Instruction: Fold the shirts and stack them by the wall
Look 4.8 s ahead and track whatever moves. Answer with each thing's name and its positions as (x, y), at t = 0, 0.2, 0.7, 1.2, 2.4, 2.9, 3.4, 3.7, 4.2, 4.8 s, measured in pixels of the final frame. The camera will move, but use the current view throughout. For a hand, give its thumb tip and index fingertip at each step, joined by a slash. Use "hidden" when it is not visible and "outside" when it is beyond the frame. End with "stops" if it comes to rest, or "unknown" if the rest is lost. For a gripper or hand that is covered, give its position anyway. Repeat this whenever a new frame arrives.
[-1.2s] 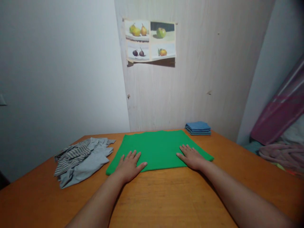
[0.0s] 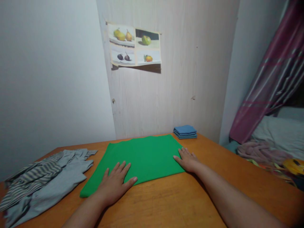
green T-shirt with white lettering: (143, 158) (143, 158) (143, 158) (143, 158) (144, 161) (147, 179) stops
left hand: (136, 179)/(131, 165) (136, 179)/(131, 165) (132, 184)/(128, 167) (129, 187)/(126, 170) (121, 186)/(123, 188) (123, 201)/(120, 208) (132, 183)/(128, 170) unknown

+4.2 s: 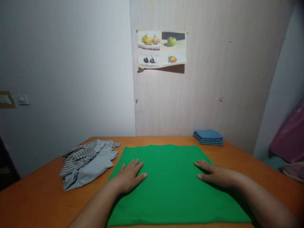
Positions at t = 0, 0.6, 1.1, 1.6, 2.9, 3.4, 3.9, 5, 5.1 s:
green T-shirt with white lettering: (167, 181) (167, 181) (167, 181) (159, 177) hidden (160, 144) (160, 153) (164, 178) (164, 178)
left hand: (147, 175)/(143, 164) (147, 174)/(143, 163) (149, 185)/(148, 176) (215, 220)/(200, 184) unknown
right hand: (198, 178)/(194, 164) (196, 177)/(193, 163) (220, 178)/(219, 172) (227, 185)/(236, 190) unknown

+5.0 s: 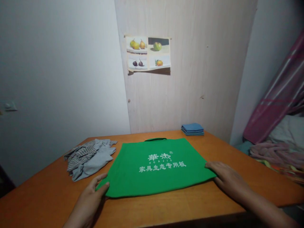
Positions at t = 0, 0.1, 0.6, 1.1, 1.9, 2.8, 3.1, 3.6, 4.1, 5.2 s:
green T-shirt with white lettering: (157, 166) (157, 166) (158, 171) (159, 176) stops
left hand: (112, 182)/(109, 174) (111, 182)/(109, 174) (105, 190)/(105, 190) (100, 195)/(95, 199) (168, 170)/(165, 160) (166, 164)/(164, 156) (166, 165)/(164, 156) (165, 165)/(163, 156) (154, 155)/(149, 150) (154, 155)/(147, 150)
right hand: (216, 175)/(204, 167) (217, 175)/(205, 167) (225, 179)/(216, 174) (241, 184)/(232, 176) (175, 172)/(175, 160) (165, 143)/(167, 135) (162, 152)/(164, 147) (155, 146)/(156, 143) (155, 153)/(156, 147) (154, 153)/(155, 147)

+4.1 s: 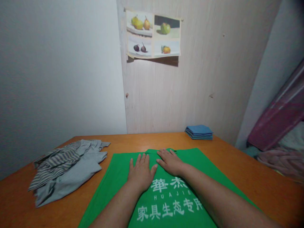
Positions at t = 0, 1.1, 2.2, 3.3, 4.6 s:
right hand: (157, 161)/(157, 153) (155, 161)/(156, 152) (155, 162)/(156, 152) (164, 153)/(171, 146) (182, 158)/(190, 151)

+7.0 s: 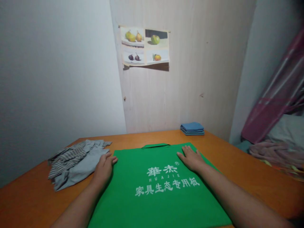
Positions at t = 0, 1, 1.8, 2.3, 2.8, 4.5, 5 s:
green T-shirt with white lettering: (159, 182) (159, 182) (159, 182) (159, 182) (160, 188) (154, 164) (155, 162)
left hand: (111, 157)/(112, 153) (123, 167)/(125, 161) (120, 199)/(122, 197) outside/(111, 221) outside unknown
right hand: (177, 153)/(182, 148) (178, 155)/(182, 149) (191, 177)/(187, 172) outside/(202, 198) (255, 223)/(234, 208) (193, 140)/(194, 143) (192, 144)/(194, 148)

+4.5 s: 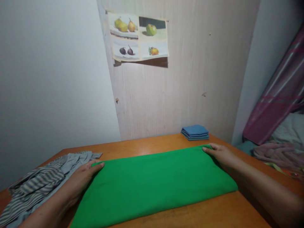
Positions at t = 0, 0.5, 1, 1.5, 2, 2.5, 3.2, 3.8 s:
right hand: (202, 149)/(203, 153) (199, 154)/(202, 158) (181, 150)/(178, 152) (157, 172)/(157, 162) (169, 170)/(171, 157) (185, 163)/(189, 155) stops

